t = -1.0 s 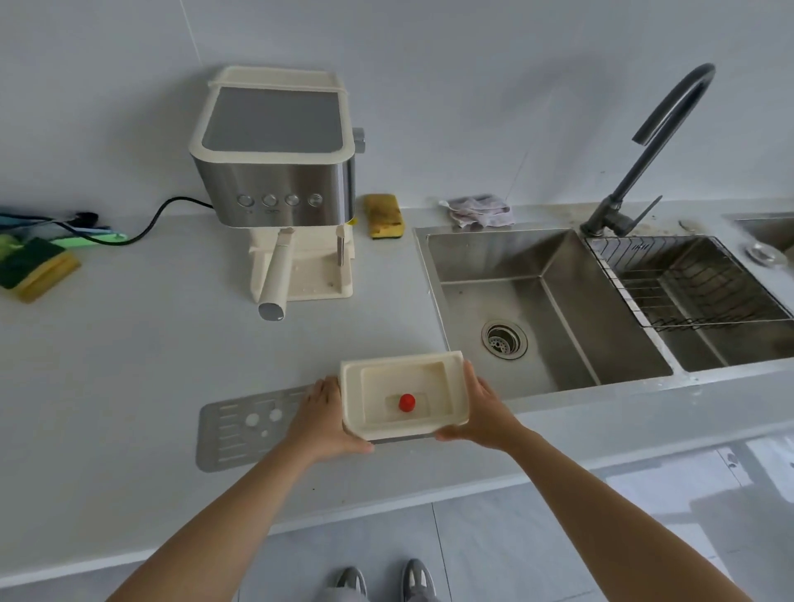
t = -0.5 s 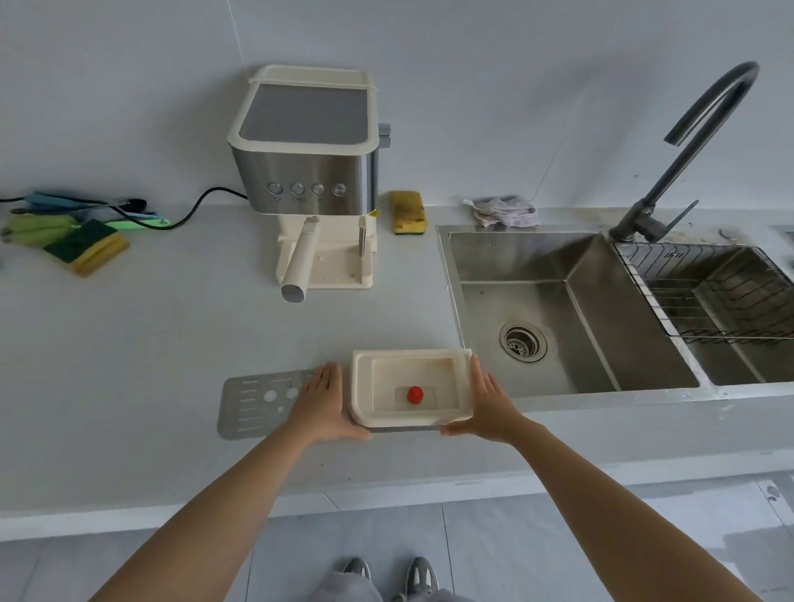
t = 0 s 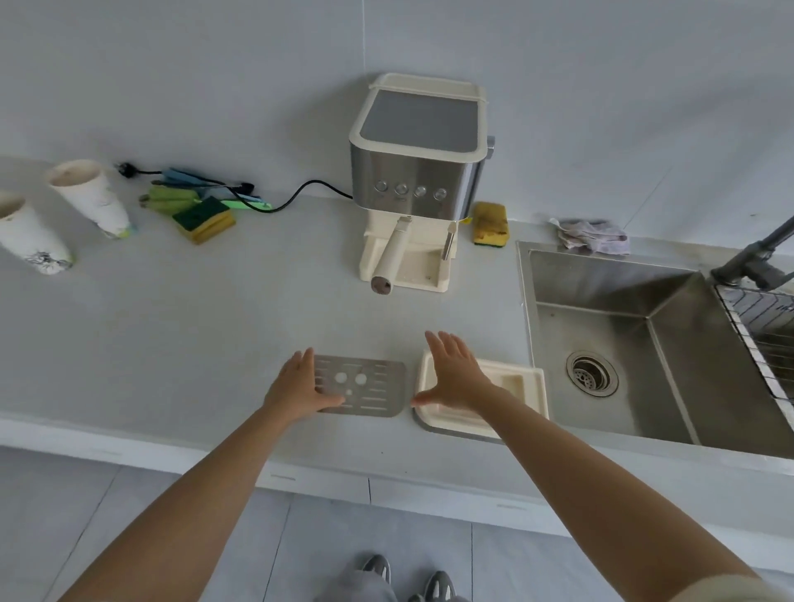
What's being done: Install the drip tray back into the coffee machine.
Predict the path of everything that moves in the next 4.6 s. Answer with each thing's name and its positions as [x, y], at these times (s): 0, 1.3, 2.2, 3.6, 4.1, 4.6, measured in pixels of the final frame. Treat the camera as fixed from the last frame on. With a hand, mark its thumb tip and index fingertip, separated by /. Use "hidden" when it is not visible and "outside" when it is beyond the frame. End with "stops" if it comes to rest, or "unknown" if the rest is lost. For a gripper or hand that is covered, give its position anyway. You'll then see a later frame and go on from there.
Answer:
perforated metal drip grate: [351, 385] [348, 387] [357, 386] [488, 395] stops
left hand: [345, 396]/[309, 343] [311, 408]/[317, 354] [315, 377]/[302, 381] [450, 381]/[428, 382] [447, 387]/[427, 381] [447, 386]/[424, 375]
right hand: [406, 399]/[427, 326] [376, 416]/[387, 356] [391, 387]/[395, 352] [521, 389]/[546, 384] [518, 395]/[543, 383] [519, 396]/[540, 370]

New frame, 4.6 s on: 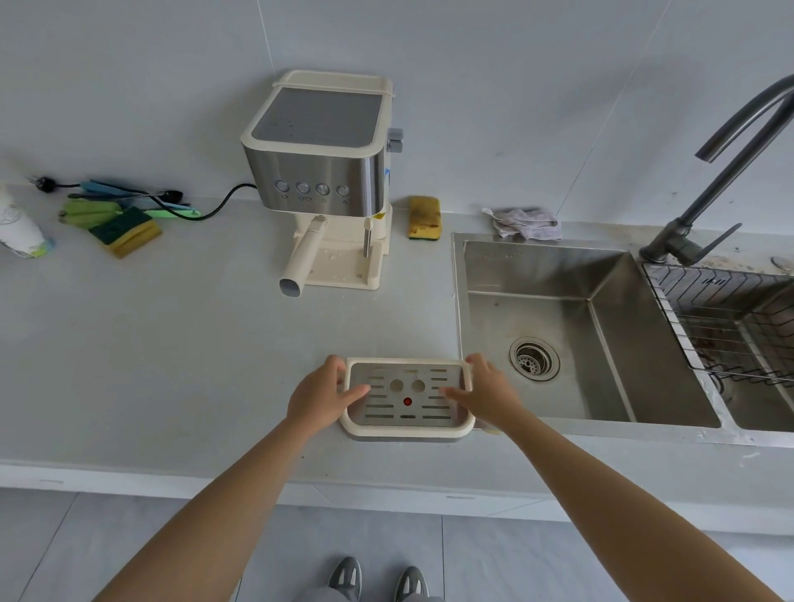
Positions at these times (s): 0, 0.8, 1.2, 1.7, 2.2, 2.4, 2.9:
cream plastic drip tray: [407, 398] [402, 397] [356, 347] [325, 285] [335, 278] [337, 273] [340, 270]
perforated metal drip grate: [407, 395] [402, 393] [355, 343] [323, 279] [334, 274] [336, 269] [338, 264]
left hand: [367, 384]/[345, 375] [372, 442]/[356, 379] [325, 388]/[309, 336] [294, 312]/[284, 275] [304, 301]/[294, 262] [304, 296]/[294, 261] [307, 287]/[292, 247]
right hand: [439, 388]/[464, 360] [433, 435]/[454, 363] [385, 381]/[397, 320] [340, 314]/[359, 265] [353, 303]/[370, 266] [354, 299]/[372, 263] [356, 293]/[375, 264]

